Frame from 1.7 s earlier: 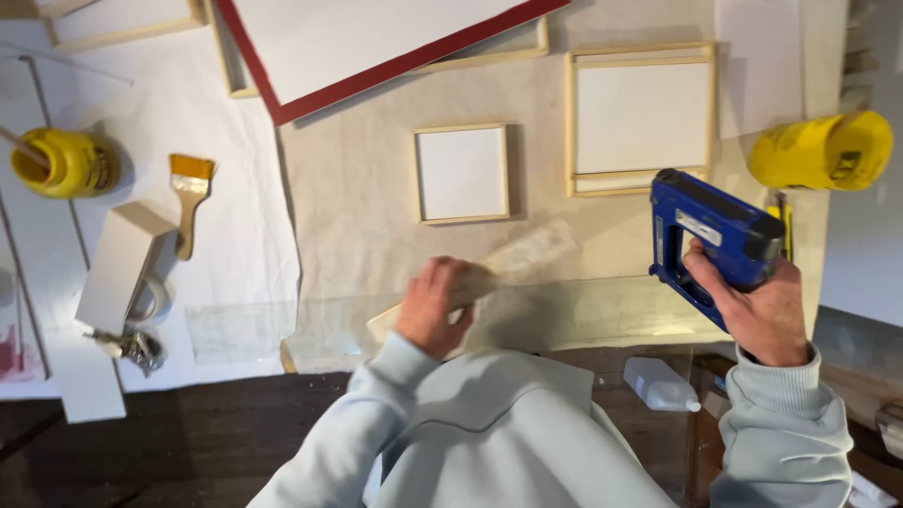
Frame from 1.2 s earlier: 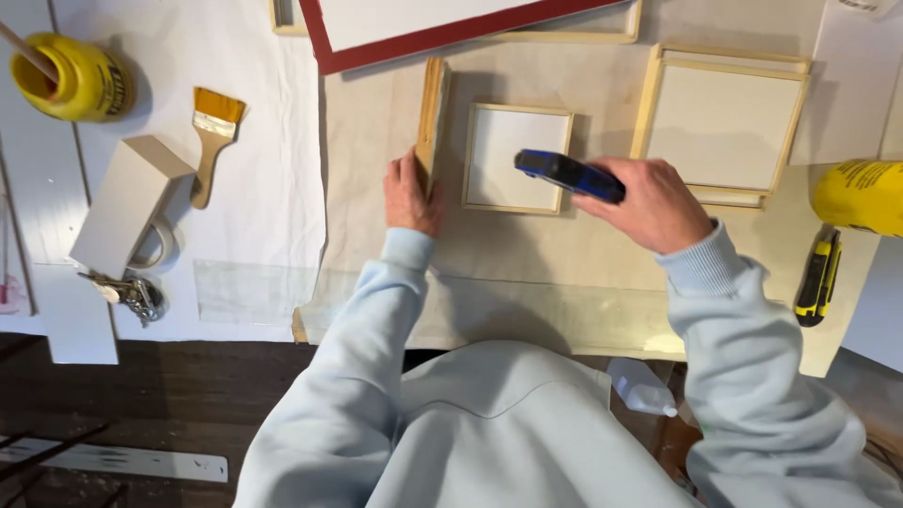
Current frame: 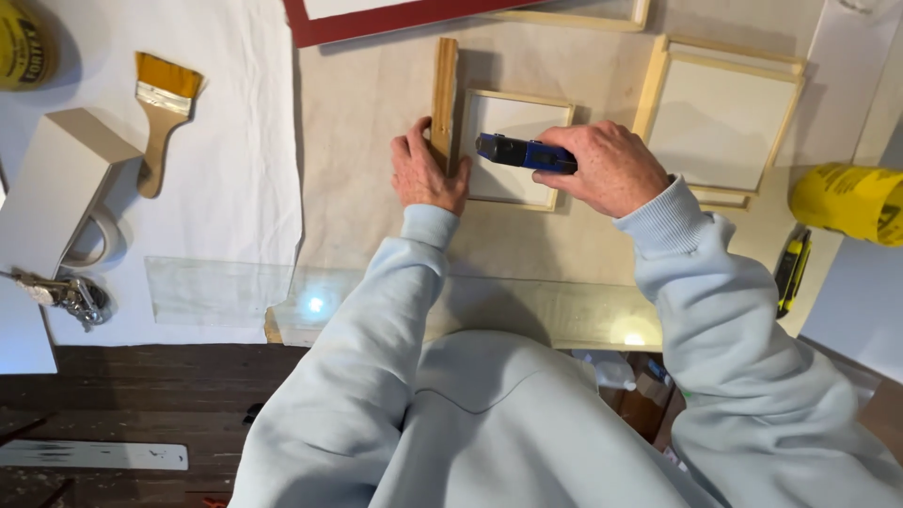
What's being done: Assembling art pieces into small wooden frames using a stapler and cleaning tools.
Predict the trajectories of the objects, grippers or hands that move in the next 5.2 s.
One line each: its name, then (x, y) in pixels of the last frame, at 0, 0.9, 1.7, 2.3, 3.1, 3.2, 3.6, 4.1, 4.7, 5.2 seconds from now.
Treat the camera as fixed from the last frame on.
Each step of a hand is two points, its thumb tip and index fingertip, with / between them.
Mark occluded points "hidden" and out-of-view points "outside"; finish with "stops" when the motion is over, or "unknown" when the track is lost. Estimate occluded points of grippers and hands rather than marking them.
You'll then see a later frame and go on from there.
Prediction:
blue staple gun: (529, 152) (512, 147) (506, 148) (508, 145) (507, 145) (506, 145) (507, 147) (510, 142) (516, 124) (518, 120)
right hand: (543, 178)/(539, 153) (531, 168)/(533, 149) (523, 167)/(531, 153) (522, 167)/(541, 152) (523, 167)/(539, 155) (522, 167)/(538, 154) (520, 172)/(537, 158) (524, 162)/(538, 150) (534, 147)/(544, 133) (534, 144)/(549, 132)

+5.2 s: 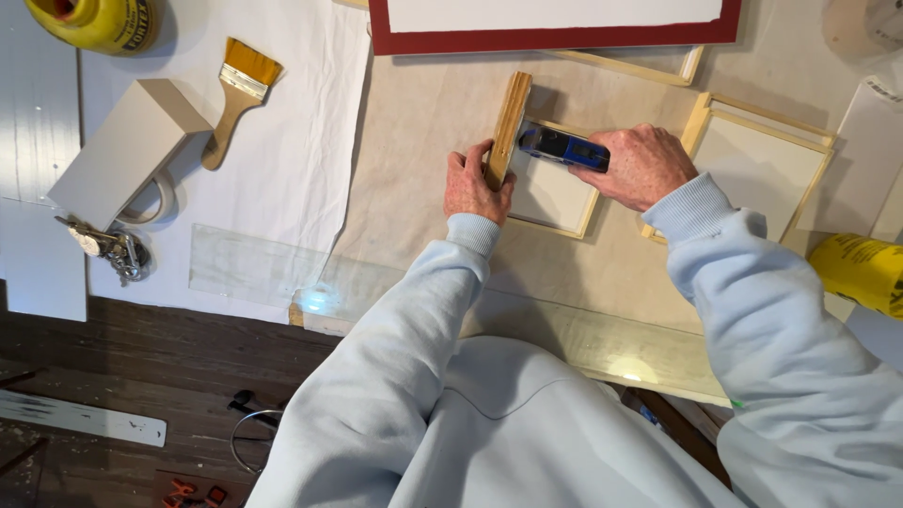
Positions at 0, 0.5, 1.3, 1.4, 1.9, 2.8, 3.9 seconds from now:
blue staple gun: (569, 148) (566, 146) (564, 149) (563, 148) (558, 194) (548, 194) (650, 257)
left hand: (513, 182)/(490, 145) (512, 181)/(489, 145) (510, 181)/(488, 147) (510, 181)/(487, 145) (510, 207)/(487, 154) (510, 200)/(487, 153) (510, 189)/(488, 154)
right hand: (581, 172)/(596, 164) (580, 171)/(595, 162) (574, 170)/(600, 167) (573, 169)/(600, 167) (572, 214)/(583, 203) (557, 213)/(579, 205) (645, 280)/(665, 270)

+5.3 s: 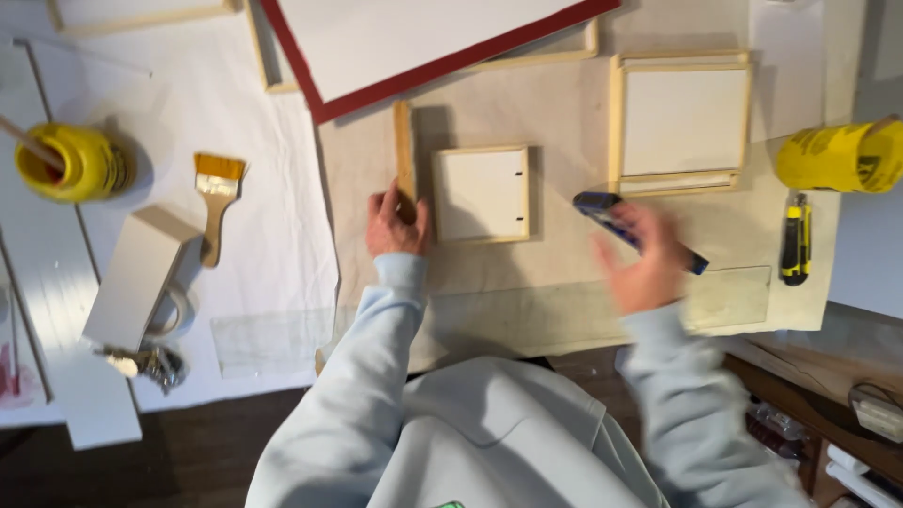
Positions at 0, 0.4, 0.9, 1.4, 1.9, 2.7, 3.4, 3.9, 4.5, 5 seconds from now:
blue staple gun: (632, 230) (611, 199) (489, 169) (482, 163) (471, 163) (471, 166) (481, 164) (478, 207) (473, 210) (471, 211)
long wooden block: (405, 181) (425, 172) (428, 164) (426, 160) (421, 161) (422, 159) (423, 160) stops
left hand: (426, 203)/(400, 182) (445, 200)/(412, 171) (450, 197)/(414, 176) (448, 192)/(412, 172) (441, 189)/(409, 174) (444, 188)/(409, 177) (448, 198)/(409, 172) (450, 225)/(412, 194) stops
right hand: (587, 232)/(615, 210) (617, 219)/(638, 205) (513, 185)/(506, 162) (509, 177)/(501, 154) (494, 171)/(497, 161) (490, 186)/(502, 170) (503, 187)/(518, 173) (503, 222)/(513, 208) (494, 224)/(501, 209) (496, 223)/(502, 213)

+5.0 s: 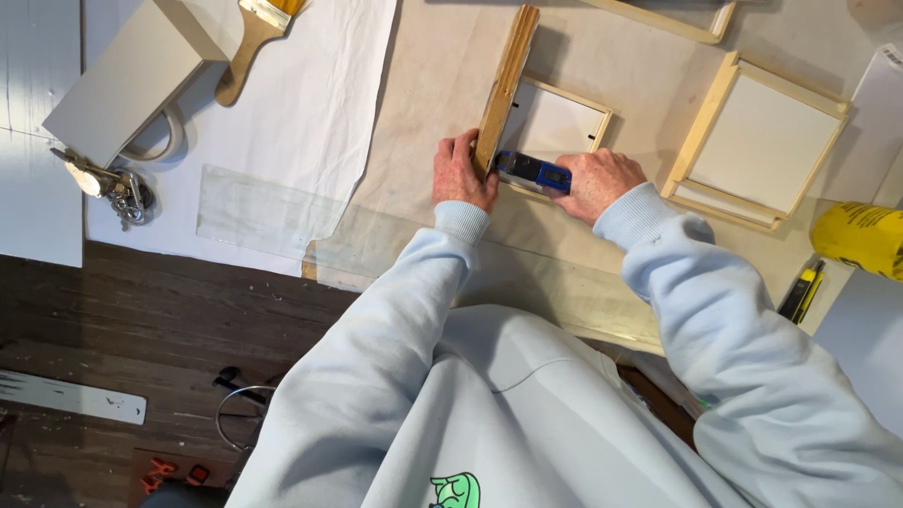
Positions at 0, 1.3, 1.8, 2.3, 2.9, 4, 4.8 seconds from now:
blue staple gun: (538, 172) (662, 237) (695, 264) (695, 264) (684, 240) (697, 267) (697, 267)
long wooden block: (502, 104) (482, 116) (457, 114) (487, 106) (508, 110) (462, 120) (462, 120)
small wooden frame with artwork: (549, 141) (549, 141) (541, 154) (555, 157) (557, 154) (553, 162) (699, 216)
left hand: (497, 180)/(476, 132) (482, 167)/(464, 125) (458, 166)/(437, 130) (475, 153)/(464, 113) (499, 158)/(487, 116) (512, 179)/(502, 141) (573, 210)/(593, 136)
right hand: (556, 194)/(564, 186) (654, 260)/(676, 250) (556, 114)/(564, 102) (577, 191)/(586, 176) (677, 256)/(712, 226) (584, 184)/(600, 169) (797, 313)/(817, 264)

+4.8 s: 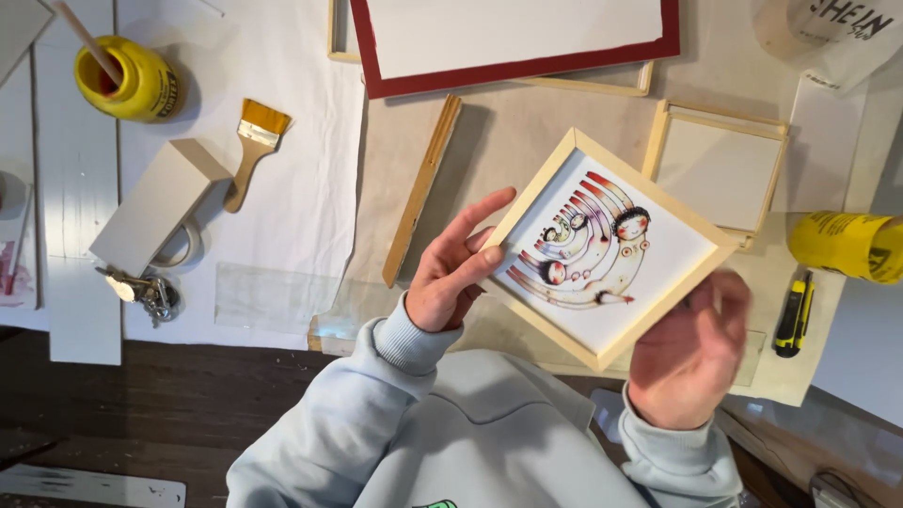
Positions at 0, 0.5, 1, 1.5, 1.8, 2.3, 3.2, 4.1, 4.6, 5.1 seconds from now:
small wooden frame with artwork: (602, 248) (610, 273) (614, 278) (598, 282) (591, 293) (590, 286) (523, 215) stops
left hand: (499, 259)/(508, 196) (496, 274)/(524, 241) (509, 278)/(527, 254) (507, 313)/(519, 303) (525, 340)/(542, 342) (534, 335)/(550, 339) (504, 242)/(499, 250) (488, 252)/(484, 217) (487, 254)/(484, 219) (478, 250)/(483, 219)
right hand: (706, 319)/(717, 273) (691, 313)/(705, 254) (695, 306)/(717, 252) (709, 309)/(713, 284) (674, 295)/(689, 240) (657, 277)/(670, 232) (561, 202)/(560, 188) (546, 258)/(551, 226) (548, 267)/(552, 225) (546, 272)/(549, 225)

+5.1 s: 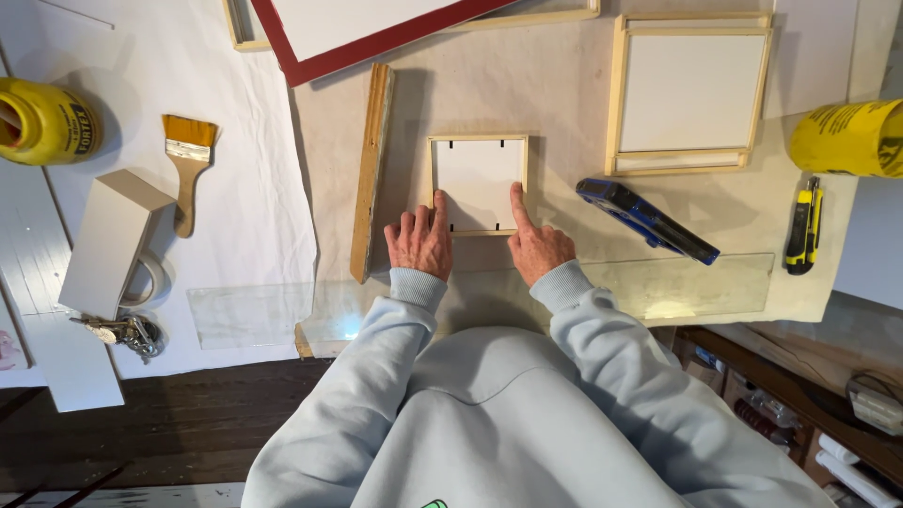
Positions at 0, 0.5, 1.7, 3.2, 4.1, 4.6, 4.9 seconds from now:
blue staple gun: (646, 220) (623, 203) (545, 195) (659, 218) (682, 219) stops
long wooden block: (371, 172) (376, 155) (417, 158) (290, 224) (214, 181) (446, 153) (539, 119)
small wooden frame with artwork: (478, 185) (478, 185) (478, 185) (478, 185) (274, 164) (274, 149) (274, 149)
left hand: (445, 224)/(442, 191) (390, 203)/(361, 163) (439, 201)/(408, 166) (329, 239)/(303, 213) (278, 216)/(222, 177) (474, 212)/(450, 144) (534, 167)/(520, 120)
right hand: (517, 234)/(512, 185) (624, 226)/(643, 202) (552, 220)/(548, 187) (652, 243)/(664, 208) (329, 193)/(321, 157) (752, 126)/(765, 106) (754, 101)/(767, 46)

